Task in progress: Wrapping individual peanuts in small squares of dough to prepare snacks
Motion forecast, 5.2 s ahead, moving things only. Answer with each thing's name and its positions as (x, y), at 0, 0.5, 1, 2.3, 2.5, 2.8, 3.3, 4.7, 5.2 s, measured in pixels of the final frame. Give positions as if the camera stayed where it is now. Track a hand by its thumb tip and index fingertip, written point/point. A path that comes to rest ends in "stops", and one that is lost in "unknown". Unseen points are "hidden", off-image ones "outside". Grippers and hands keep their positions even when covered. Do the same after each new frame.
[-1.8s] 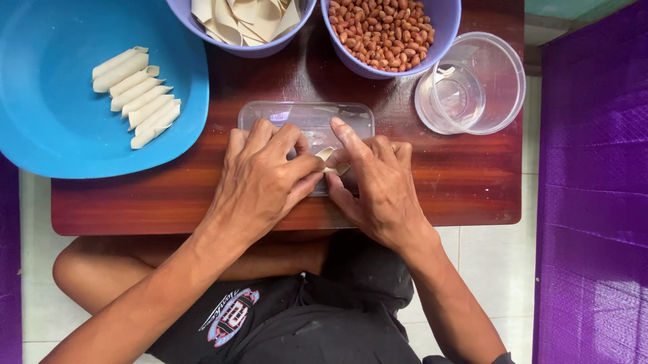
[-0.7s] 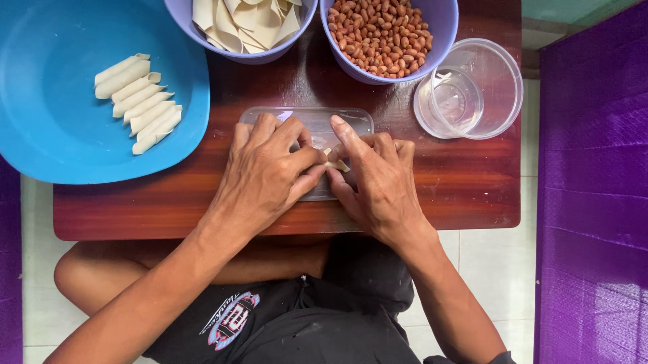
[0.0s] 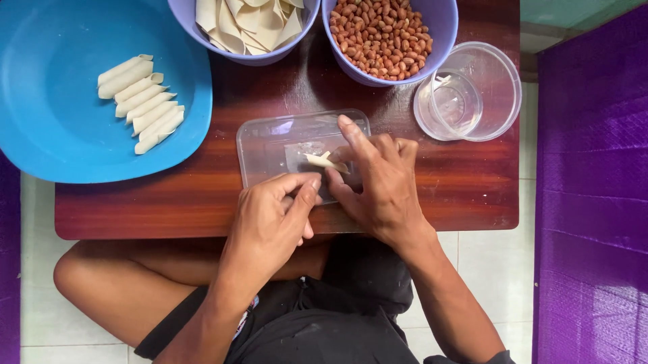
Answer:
rolled dough wrapper: (324, 162) (330, 162) (351, 163) (374, 167) (370, 165) (348, 165) (128, 121) (122, 61) hidden
left hand: (317, 182)/(325, 185) (330, 171)/(343, 178) (348, 162)/(355, 178) (374, 168)/(371, 180) (378, 167)/(372, 173) (361, 166)/(349, 162) (153, 114)/(150, 125) (101, 57)/(122, 64) (179, 94)/(187, 78)
right hand: (329, 167)/(348, 122) (339, 175)/(382, 148) (385, 179)/(367, 163) (414, 185)/(417, 142) (411, 186)/(420, 140) (385, 186)/(402, 135) (185, 141)/(144, 65) (136, 67)/outside (227, 77)/(207, 12)

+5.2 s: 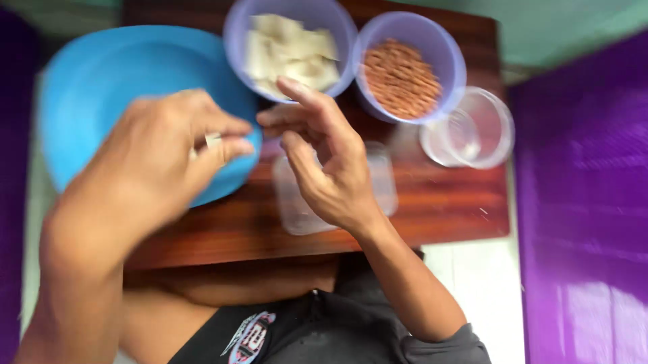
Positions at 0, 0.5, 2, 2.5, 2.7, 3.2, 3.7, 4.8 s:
flat dough square: hidden hidden hidden hidden hidden (345, 144) (343, 181) (338, 195)
left hand: (245, 147)/(248, 132) (505, 225)/(512, 210) (285, 105)/(292, 91) (289, 49)/(269, 26) (282, 45)/(269, 16) (346, 130)/(337, 139) (325, 172)/(315, 147) (359, 167)/(353, 169)
right hand: (289, 133)/(282, 85) (526, 213)/(514, 223) (311, 121)/(318, 106) (340, 78)/(330, 115) (342, 77)/(332, 115) (379, 131)/(389, 99) (360, 183)/(383, 145) (359, 189)/(385, 157)

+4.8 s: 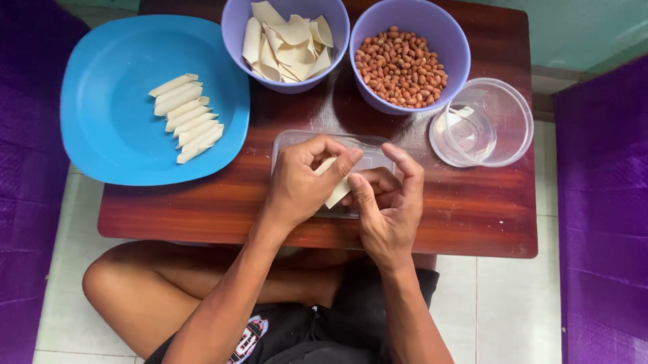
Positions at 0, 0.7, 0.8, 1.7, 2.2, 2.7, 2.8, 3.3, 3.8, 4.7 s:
flat dough square: (333, 182) (348, 183) (344, 177) (348, 195) (343, 181) (345, 190) (340, 191) (350, 194) (338, 178) (343, 177)
left hand: (356, 152)/(353, 156) (344, 157)/(355, 137) (337, 149)/(354, 125) (353, 167)/(365, 142) (338, 156)/(353, 131) (348, 154)/(332, 183) (342, 152)/(327, 184) (354, 164)/(326, 197) (331, 148)/(329, 178) (326, 146)/(335, 131)
right hand: (357, 178)/(387, 145) (362, 176)/(389, 144) (360, 176)/(387, 144) (368, 167)/(376, 137) (368, 175)/(389, 143) (372, 171)/(396, 142) (356, 174)/(384, 140) (373, 170)/(400, 141) (347, 182)/(376, 145) (362, 176)/(383, 146)

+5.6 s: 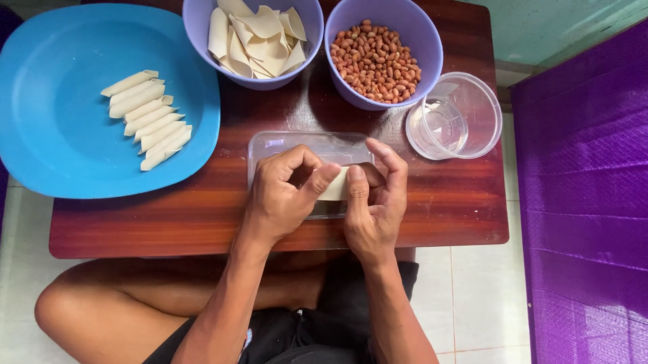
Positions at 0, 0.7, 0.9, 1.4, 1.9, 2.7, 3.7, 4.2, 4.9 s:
flat dough square: (334, 184) (335, 167) (328, 173) (325, 183) (336, 175) (330, 171) (330, 175) (325, 181) (330, 172)
left hand: (340, 163)/(320, 181) (292, 141)/(323, 161) (332, 167)/(324, 136) (324, 158)/(332, 139) (335, 168)/(334, 166) (319, 154)/(333, 154) (325, 157)/(337, 153) stops
right hand: (362, 172)/(376, 145) (352, 174)/(384, 141) (337, 189)/(373, 155) (338, 169)/(380, 129) (362, 168)/(396, 143) (341, 170)/(371, 137) (345, 166)/(364, 135) (348, 167)/(359, 139) (355, 164)/(365, 133)

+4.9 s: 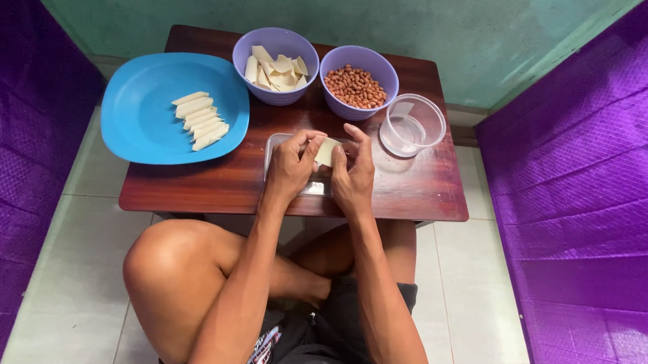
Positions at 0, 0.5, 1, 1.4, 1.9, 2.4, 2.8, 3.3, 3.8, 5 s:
flat dough square: (326, 152) (330, 150) (329, 147) (328, 141) (315, 145) (311, 148) (314, 149) (318, 145) (315, 145) (315, 150)
left hand: (322, 139)/(328, 137) (323, 143)/(330, 140) (321, 136)/(329, 137) (322, 139)/(327, 134) (313, 139)/(318, 134) (313, 139)/(320, 132) (313, 139)/(317, 139) (316, 136)/(320, 137) (316, 137)/(315, 135) (316, 141)/(320, 141)
right hand: (344, 148)/(350, 127) (334, 151)/(352, 127) (340, 149)/(352, 129) (333, 147)/(348, 118) (330, 148)/(339, 121) (326, 153)/(336, 125) (329, 150)/(336, 126) (330, 144)/(333, 121) (326, 143)/(334, 124) (328, 146)/(333, 130)

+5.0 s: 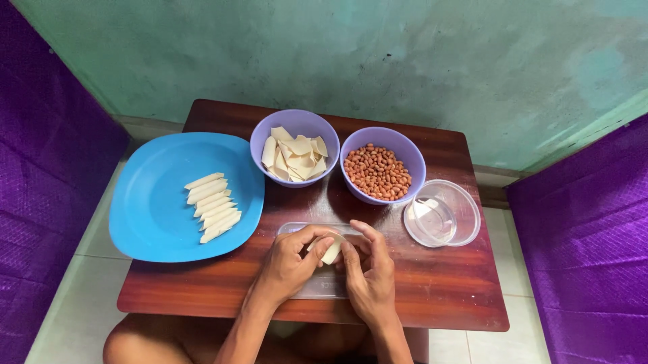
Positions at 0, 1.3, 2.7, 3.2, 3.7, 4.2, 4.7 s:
left hand: (331, 241)/(336, 237) (326, 230)/(332, 228) (342, 271)/(335, 236) (346, 268)/(342, 239) (337, 275)/(329, 232) (338, 265)/(335, 242) (341, 270)/(336, 243)
right hand: (345, 245)/(351, 225) (341, 242)/(358, 212) (361, 257)/(367, 224) (366, 254)/(373, 229) (368, 258)/(371, 234) (367, 257)/(372, 235) (362, 257)/(368, 233)

